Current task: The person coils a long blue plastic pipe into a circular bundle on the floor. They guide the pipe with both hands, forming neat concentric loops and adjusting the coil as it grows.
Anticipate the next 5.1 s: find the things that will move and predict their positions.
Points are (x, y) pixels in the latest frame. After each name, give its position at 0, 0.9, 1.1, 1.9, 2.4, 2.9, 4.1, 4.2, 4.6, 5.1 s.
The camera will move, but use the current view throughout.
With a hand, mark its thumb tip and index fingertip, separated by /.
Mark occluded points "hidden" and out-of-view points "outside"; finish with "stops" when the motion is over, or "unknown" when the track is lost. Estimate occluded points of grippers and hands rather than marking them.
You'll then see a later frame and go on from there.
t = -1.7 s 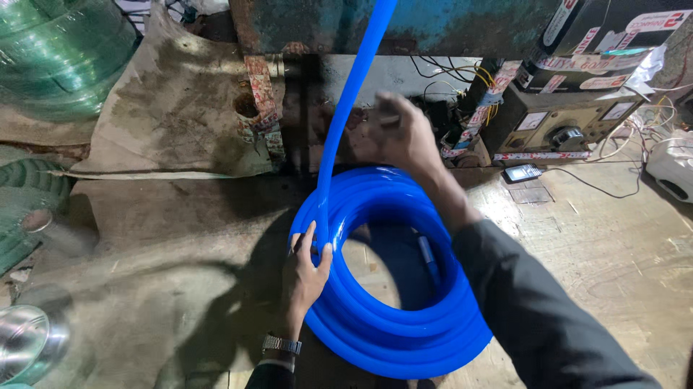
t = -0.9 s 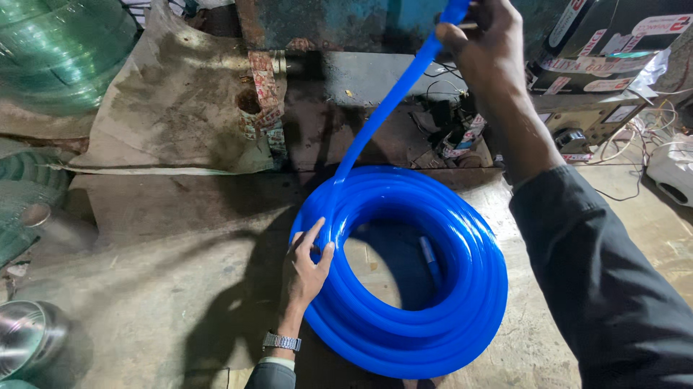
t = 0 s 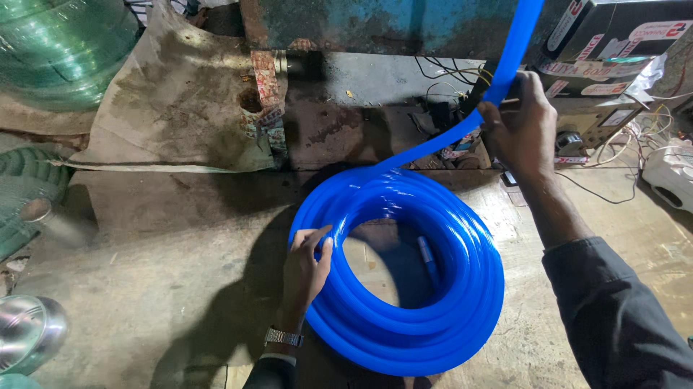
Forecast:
long blue plastic pipe: (390, 200) (390, 199) (390, 199) (390, 198) (391, 198) (394, 199) (416, 203) (418, 203) (418, 205) (425, 212)
left hand: (330, 243)/(330, 227) (329, 238)/(333, 223) (329, 240)/(333, 224) (330, 237)/(334, 223) (329, 235)/(332, 222) (328, 235)/(333, 222) (338, 269)/(333, 249) (340, 267)/(335, 249) (353, 257)/(350, 242) (536, 172)/(498, 128)
right hand: (485, 104)/(501, 86) (494, 138)/(513, 122) (488, 144)/(502, 130) (479, 169)/(492, 154) (492, 176)/(503, 163) (494, 189)/(506, 173) (514, 219)/(524, 204) (515, 225)/(525, 210) (501, 234)/(523, 221) (477, 256)/(499, 239)

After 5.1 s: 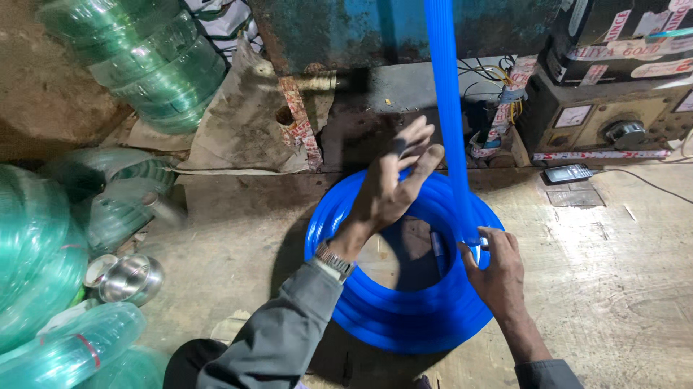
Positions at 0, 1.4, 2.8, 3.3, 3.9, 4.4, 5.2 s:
left hand: (440, 154)/(426, 120) (420, 221)/(442, 221) (446, 263)/(450, 269) (431, 288)/(432, 288) (419, 301)/(428, 307) (407, 310)/(413, 310) (392, 309)/(395, 310)
right hand: (461, 244)/(480, 227) (489, 237)/(487, 234) (474, 258)/(491, 239) (480, 260)/(490, 241) (480, 259)/(488, 240) (477, 264)/(486, 240) (471, 285)/(492, 253)

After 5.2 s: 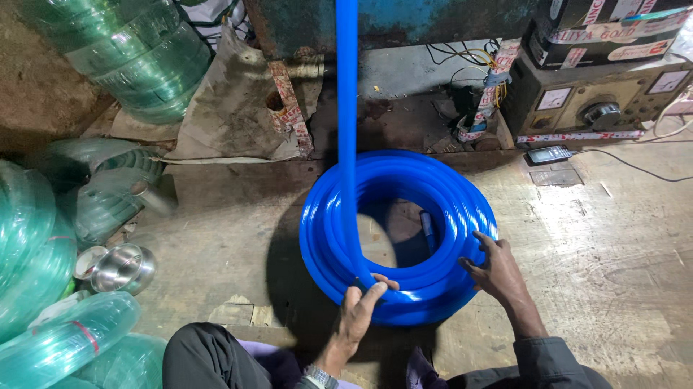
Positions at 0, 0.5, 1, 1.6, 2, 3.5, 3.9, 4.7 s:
left hand: (383, 284)/(386, 285) (378, 289)/(375, 280) (329, 232)/(325, 235) (312, 228)/(318, 229) (312, 227)/(320, 228) (324, 223)/(309, 214) (322, 221)/(306, 205) (320, 212)/(311, 204)
right hand: (458, 260)/(477, 230) (457, 262)/(477, 231) (406, 309)/(406, 289) (401, 303)/(405, 291) (395, 306)/(401, 294) (384, 300)/(375, 282) (382, 299)/(372, 284) (375, 293)/(372, 279)

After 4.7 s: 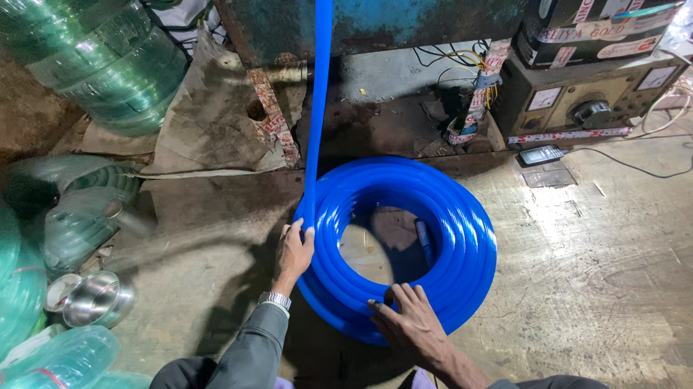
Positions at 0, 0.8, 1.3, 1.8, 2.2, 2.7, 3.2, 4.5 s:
long blue plastic pipe: (394, 188) (389, 186) (380, 183) (383, 183) stops
left hand: (310, 227)/(300, 218) (309, 235)/(302, 221) (308, 233)/(301, 219) (309, 234)/(311, 218) (309, 234)/(312, 219) (310, 235)/(313, 219) (308, 233)/(312, 217) (310, 219)/(315, 206)
right hand: (372, 316)/(369, 301) (337, 37)/outside (369, 53)/(370, 39) (432, 74)/(438, 61) (433, 90)/(443, 69) (427, 111)/(434, 95) (443, 117)/(455, 102) (465, 138)/(478, 124)

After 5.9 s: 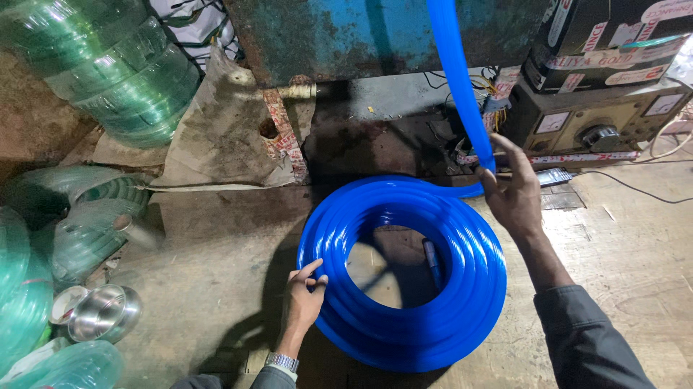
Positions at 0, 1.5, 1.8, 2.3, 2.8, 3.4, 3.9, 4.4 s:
long blue plastic pipe: (397, 207) (409, 209) (412, 209) stops
left hand: (323, 277)/(321, 261) (490, 77)/(458, 62) (452, 114)/(441, 88) (395, 146)/(407, 131) (381, 195)/(414, 191) (376, 211)/(398, 232) (406, 235)/(423, 259) (438, 260)/(456, 282)
right hand: (483, 169)/(493, 136) (468, 250)/(476, 233) (477, 249)/(484, 226) (483, 249)/(493, 222) (489, 233)/(484, 235) (487, 233)/(486, 226) (486, 240)/(491, 230) (485, 249)/(494, 234)

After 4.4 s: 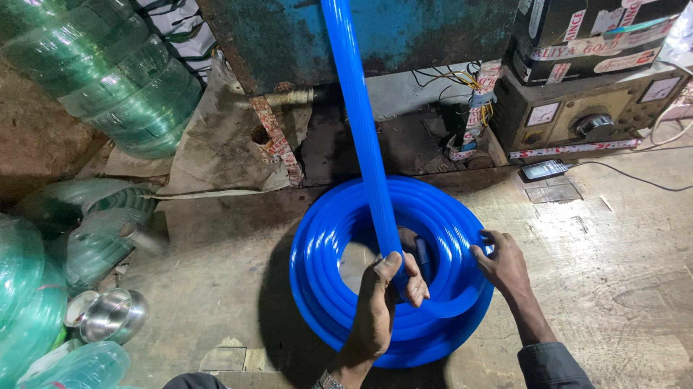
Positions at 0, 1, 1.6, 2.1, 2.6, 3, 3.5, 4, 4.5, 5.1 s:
long blue plastic pipe: (392, 206) (383, 207) (379, 209) (379, 211) (379, 210) (376, 211) (379, 210) stops
left hand: (396, 256)/(415, 276) (419, 290)/(421, 313) (406, 306)/(410, 344) (388, 314)/(404, 342) (347, 274)/(353, 262) (307, 266)/(329, 262) (314, 266)/(326, 266) (323, 273)/(334, 283) (313, 276)/(320, 279) (304, 275)/(311, 282)
right hand: (471, 246)/(481, 230) (476, 265)/(480, 240) (473, 292)/(486, 262) (461, 303)/(485, 277) (453, 314)/(484, 286) (447, 314)/(479, 288) (420, 340)/(427, 327) (428, 354)/(423, 332) (412, 358)/(406, 336) (390, 355)/(390, 333)

